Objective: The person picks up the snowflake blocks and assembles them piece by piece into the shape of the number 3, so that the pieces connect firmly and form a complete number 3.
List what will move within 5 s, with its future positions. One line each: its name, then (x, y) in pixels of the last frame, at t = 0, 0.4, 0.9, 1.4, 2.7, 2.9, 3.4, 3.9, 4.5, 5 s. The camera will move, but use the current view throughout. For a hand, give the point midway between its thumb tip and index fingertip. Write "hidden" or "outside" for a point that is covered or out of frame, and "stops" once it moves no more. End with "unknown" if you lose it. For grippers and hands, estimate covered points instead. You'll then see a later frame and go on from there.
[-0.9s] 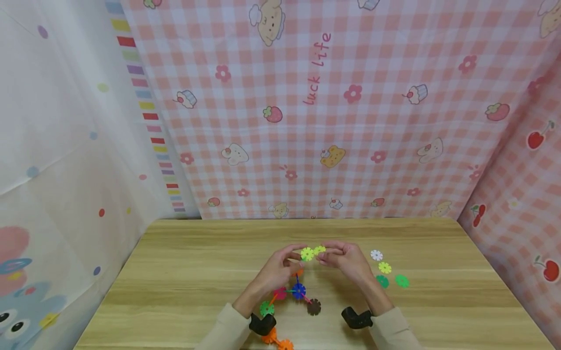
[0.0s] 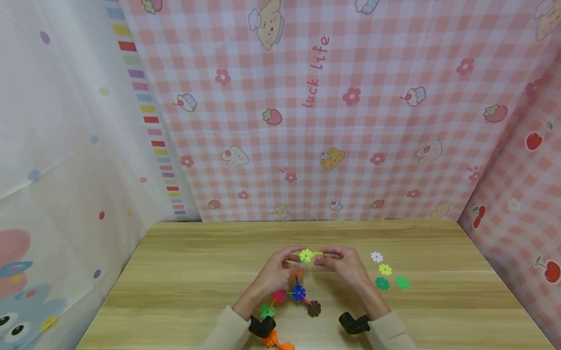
yellow snowflake block: (317, 254) (315, 253) (315, 251) (316, 251) (302, 248) (301, 248) (298, 248) (299, 248) (300, 250) (304, 250)
light green snowflake block: hidden (359, 262) (359, 262) (359, 262) (359, 262) (357, 261) (356, 262) (353, 261) (335, 254) (322, 247)
left hand: (303, 253) (303, 252) (302, 251) (303, 251) (294, 248) (292, 249) (290, 250) (291, 249) (294, 249) (297, 250)
right hand: (315, 250) (315, 245) (315, 244) (316, 245) (346, 253) (348, 256) (350, 259) (349, 260) (333, 248) (323, 242)

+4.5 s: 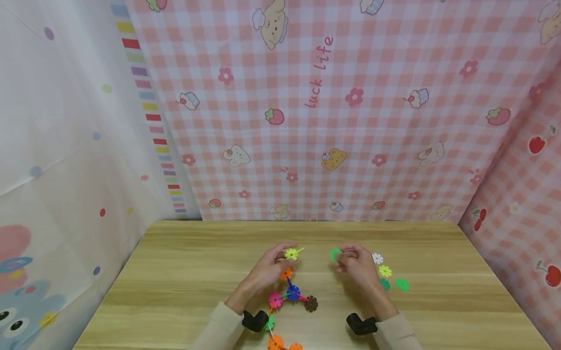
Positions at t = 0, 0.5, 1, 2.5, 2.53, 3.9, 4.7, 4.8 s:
yellow snowflake block: (301, 250) (304, 251) (307, 252) (307, 255) (307, 255) (306, 258) (295, 258) (294, 259)
light green snowflake block: (336, 255) (323, 248) (319, 248) (316, 252) (316, 252) (313, 254) (302, 254) (301, 255)
right hand: (334, 249) (323, 243) (318, 242) (317, 250) (317, 250) (317, 250) (356, 262) (362, 265)

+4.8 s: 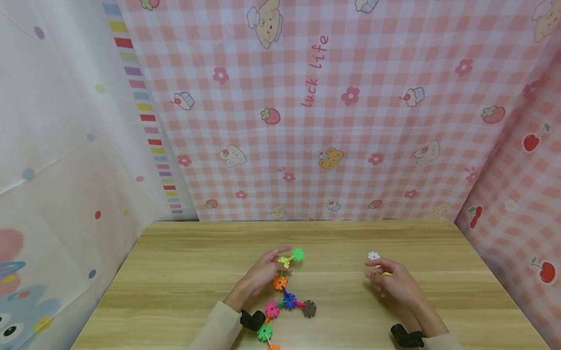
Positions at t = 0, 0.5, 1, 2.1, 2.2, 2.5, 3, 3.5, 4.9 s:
dark green snowflake block: (381, 283) (381, 283) (380, 283) (358, 274) (350, 270) (333, 261) (314, 254) stops
left hand: (286, 254) (285, 254) (285, 254) (291, 245) (292, 245) (293, 245) (295, 245) (296, 245) (299, 250)
right hand: (360, 264) (373, 277) (373, 278) (352, 264) (345, 262) (329, 257) (313, 250) (309, 249) (308, 253)

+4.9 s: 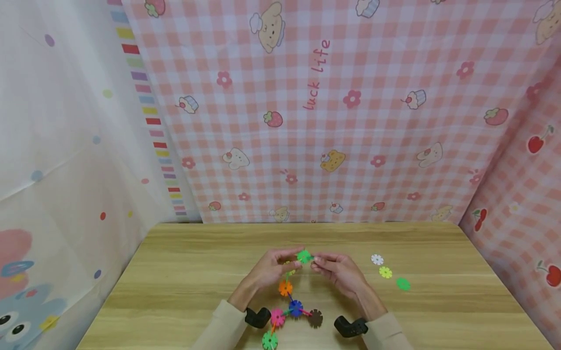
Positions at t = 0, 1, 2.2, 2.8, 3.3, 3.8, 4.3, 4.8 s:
light green snowflake block: (304, 257) (296, 254) (289, 257) (289, 257) (288, 257) (290, 255) (293, 252) (296, 252)
dark green snowflake block: (313, 257) (305, 254) (299, 257) (299, 257) (298, 256) (300, 255) (303, 253) (306, 253)
light green snowflake block: (403, 284) (403, 284) (403, 284) (403, 282) (404, 284) (390, 273) (352, 261) (327, 255)
left hand: (301, 252) (293, 249) (286, 253) (286, 253) (286, 252) (289, 247) (292, 246) (296, 246)
right hand: (311, 254) (335, 258) (397, 273) (395, 277) (396, 280) (385, 268) (351, 255) (327, 249)

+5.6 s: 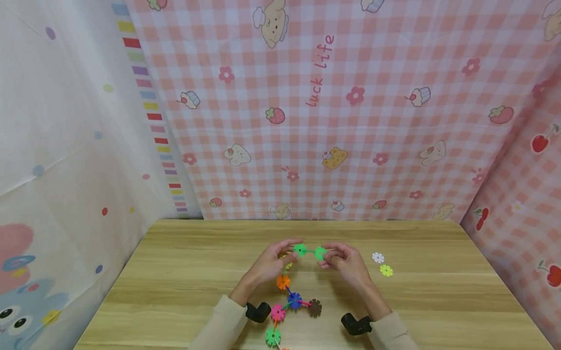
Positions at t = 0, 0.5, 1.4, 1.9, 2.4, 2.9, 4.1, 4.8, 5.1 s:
light green snowflake block: (301, 250) (300, 250) (301, 252) (299, 252) (291, 253) stops
dark green snowflake block: (310, 252) (309, 252) (310, 253) (308, 253) (300, 254) (296, 255) stops
light green snowflake block: (320, 253) (318, 253) (318, 254) (317, 254) (308, 254) (303, 255) stops
yellow snowflake block: (387, 270) (387, 270) (387, 270) (387, 270) (387, 270) (387, 270) (386, 269) (372, 271) (352, 264)
left hand: (299, 244) (299, 244) (300, 246) (298, 246) (291, 247) (286, 247) (285, 248) (287, 245) (290, 245)
right hand: (321, 248) (319, 248) (320, 248) (324, 251) (352, 253) (382, 256) (381, 265) (369, 264) (350, 258)

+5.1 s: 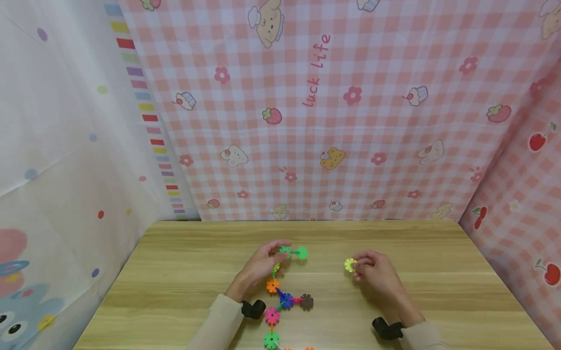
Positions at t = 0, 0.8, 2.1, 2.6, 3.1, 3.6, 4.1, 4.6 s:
multicolored snowflake block assembly: (287, 301) (288, 304) (291, 312) stops
light green snowflake block: (286, 252) (288, 253) (287, 255) (285, 255) (285, 255) (283, 257) (279, 269) (277, 269)
light green snowflake block: (302, 253) (303, 253) (300, 256) (300, 256) (300, 256) (300, 257) (293, 258) (290, 260)
yellow snowflake block: (351, 264) (316, 260) (308, 261) (308, 262) (307, 262) (308, 262) (301, 260) (299, 263)
right hand: (349, 259) (316, 257) (309, 260) (307, 261) (306, 259) (306, 259) (334, 254) (369, 248)

